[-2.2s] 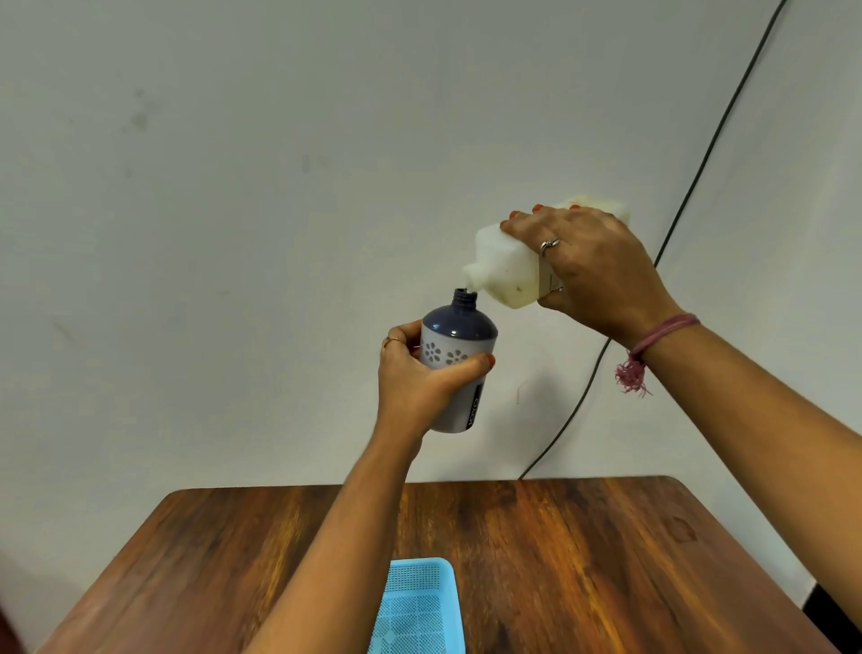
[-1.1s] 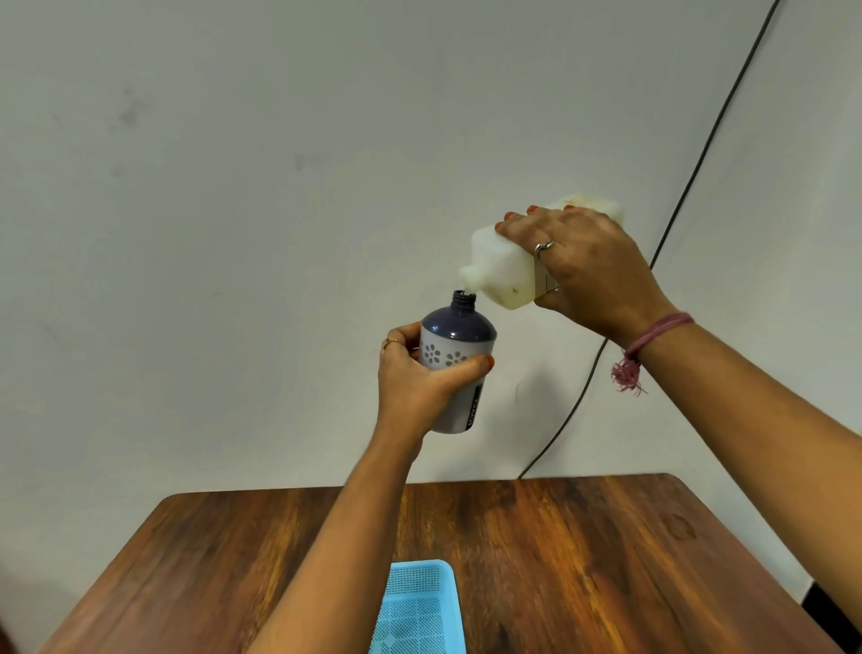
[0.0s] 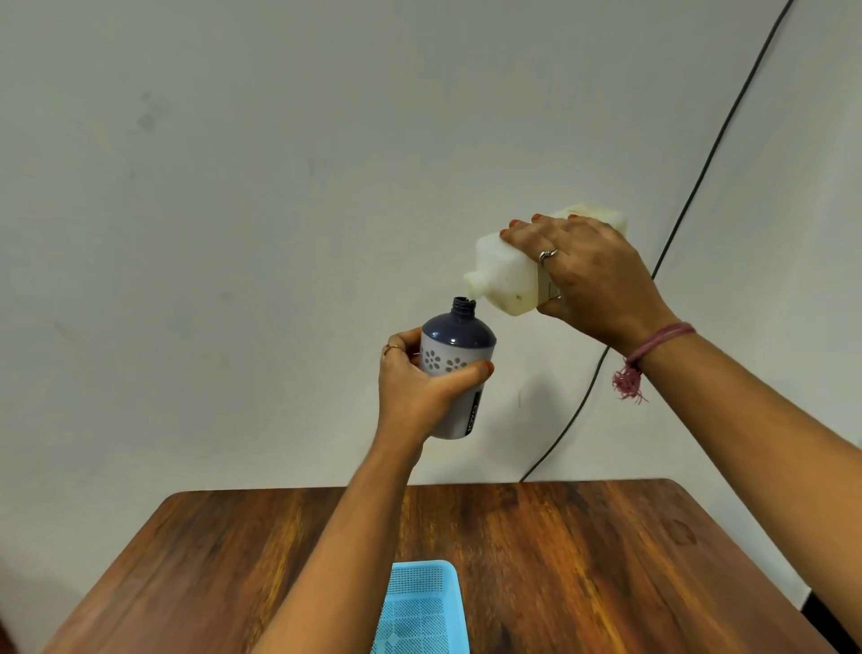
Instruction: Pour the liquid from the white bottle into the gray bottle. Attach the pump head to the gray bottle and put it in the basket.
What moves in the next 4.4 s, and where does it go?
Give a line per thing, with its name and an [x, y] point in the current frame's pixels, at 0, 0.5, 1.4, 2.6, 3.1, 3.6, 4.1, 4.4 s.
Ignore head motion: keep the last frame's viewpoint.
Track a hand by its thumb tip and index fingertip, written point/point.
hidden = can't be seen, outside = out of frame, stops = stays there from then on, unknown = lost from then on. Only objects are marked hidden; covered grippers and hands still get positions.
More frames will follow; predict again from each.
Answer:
gray bottle with dark blue top: [457, 369] [445, 375] [354, 520] outside outside outside outside outside
white translucent rectangular bottle: [545, 262] [530, 283] [446, 513] outside outside stops
left hand: [488, 369]/[432, 332] [476, 374]/[419, 337] [380, 534]/[338, 476] outside outside outside outside outside/[300, 630]
right hand: [542, 296]/[515, 232] [522, 319]/[507, 246] [417, 519]/[471, 479] outside outside outside outside outside

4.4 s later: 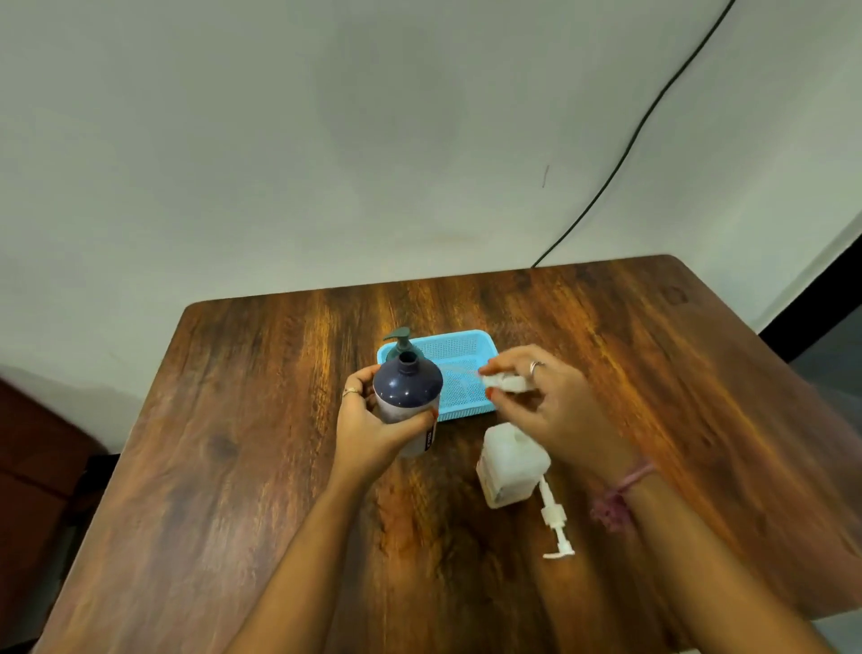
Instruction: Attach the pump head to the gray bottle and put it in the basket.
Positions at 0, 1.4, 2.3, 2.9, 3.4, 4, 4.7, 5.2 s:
gray bottle with dark blue top: [408, 401] [571, 136] [600, 108] [590, 107] [578, 113] [571, 123] [569, 125] [560, 142]
white pump head with short tube: [501, 382] outside [623, 1] outside [604, 11] [594, 16] [618, 8] [608, 29]
left hand: [433, 419]/[390, 371] [599, 137]/[526, 94] [638, 100]/[552, 67] [629, 103]/[538, 69] [615, 107]/[525, 75] [610, 111]/[523, 86] [592, 180]/[537, 134] [586, 186]/[527, 155]
right hand: [494, 392]/[485, 373] outside [616, 17]/outside [591, 9]/outside [596, 23]/outside [570, 41]/[565, 16] [597, 31]/outside [585, 47]/[573, 16]

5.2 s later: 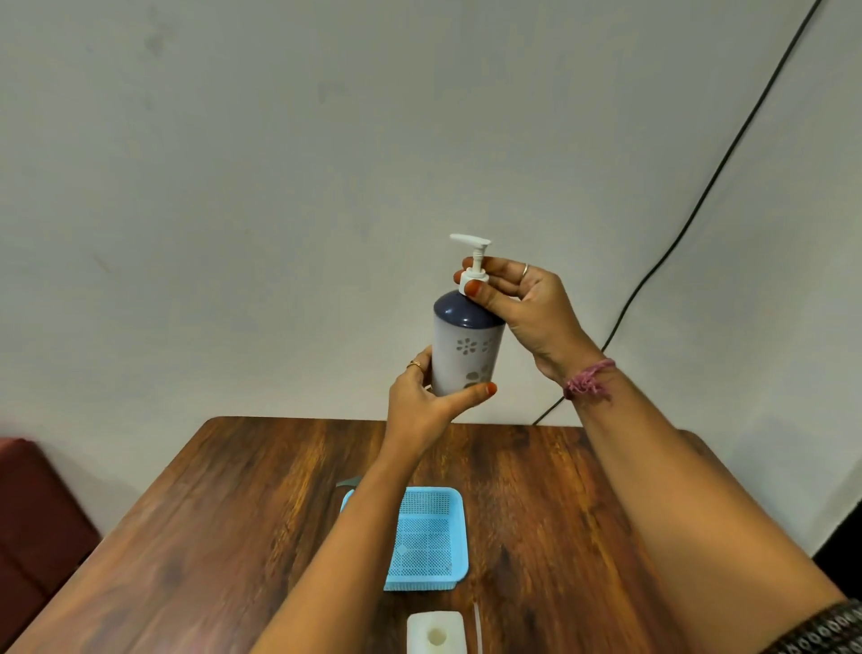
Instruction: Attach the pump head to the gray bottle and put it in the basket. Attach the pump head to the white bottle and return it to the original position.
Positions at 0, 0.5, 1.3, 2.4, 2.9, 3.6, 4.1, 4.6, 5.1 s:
gray bottle with dark blue top: [466, 345] [460, 385] [425, 516] [432, 534] stops
white translucent rectangular bottle: [436, 636] [436, 636] [436, 636] [436, 636] outside [418, 567] [453, 433] [486, 397] [509, 365]
white pump head with short tube: [474, 281] [467, 330] [428, 481] [428, 500] stops
white pump head with cream collar and long tube: [478, 632] [478, 632] [478, 632] [478, 632] outside [463, 553] [559, 235] [590, 143] [540, 266]
left hand: [490, 383]/[453, 348] [482, 424]/[439, 385] [403, 561]/[390, 538] outside/[386, 581] outside/[423, 597] [443, 571]/[413, 503] [478, 424]/[444, 370] [510, 385]/[471, 326] [532, 349]/[491, 295]
right hand: [468, 286]/[467, 263] [442, 394]/[469, 339] [408, 531]/[430, 478] [486, 613]/[471, 595] outside [505, 551]/[500, 526] [567, 215]/[555, 219] [592, 114]/[573, 129] [534, 258]/[513, 252]

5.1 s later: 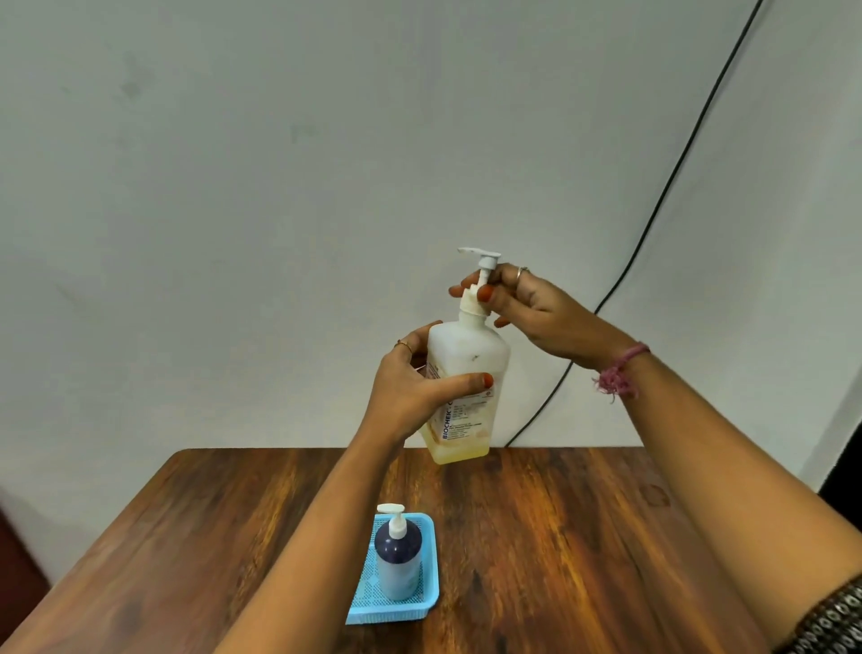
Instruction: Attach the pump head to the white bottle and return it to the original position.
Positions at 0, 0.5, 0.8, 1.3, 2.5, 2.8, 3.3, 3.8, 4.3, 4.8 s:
white translucent rectangular bottle: [463, 388] [469, 390] [478, 398] [482, 402] [480, 403] [483, 413] [484, 426] [476, 429] [463, 441] [553, 487]
white pump head with cream collar and long tube: [475, 301] [481, 308] [492, 322] [493, 326] [493, 333] [495, 341] [492, 353] [483, 357] [471, 377] [563, 433]
left hand: [484, 373]/[448, 324] [494, 375]/[451, 330] [503, 385]/[460, 340] [504, 389]/[463, 347] [508, 394]/[463, 350] [507, 403]/[464, 357] [502, 421]/[468, 375] [497, 421]/[459, 379] [480, 437]/[451, 390] [577, 486]/[534, 448]
right hand: [481, 290]/[465, 285] [462, 308]/[486, 298] [491, 335]/[479, 301] [469, 336]/[482, 314] [470, 333]/[495, 323] [491, 346]/[483, 328] [484, 353]/[469, 336] [466, 357]/[467, 339] [480, 419]/[496, 385] [561, 472]/[574, 451]

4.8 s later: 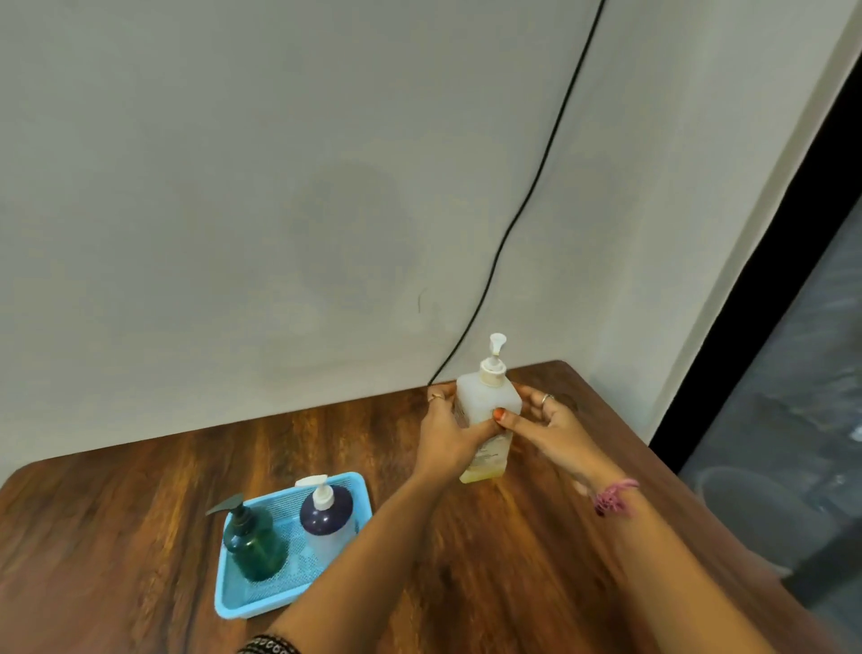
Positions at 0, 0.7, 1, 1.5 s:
white translucent rectangular bottle: [486, 425] [585, 366] [578, 368] [578, 371]
white pump head with cream collar and long tube: [493, 369] [581, 339] [576, 345] [575, 349]
left hand: [509, 419]/[463, 387] [596, 365]/[566, 352] [588, 368]/[561, 355] [584, 374]/[560, 360]
right hand: [494, 409]/[503, 383] [592, 357]/[589, 341] [585, 362]/[581, 347] [583, 366]/[581, 353]

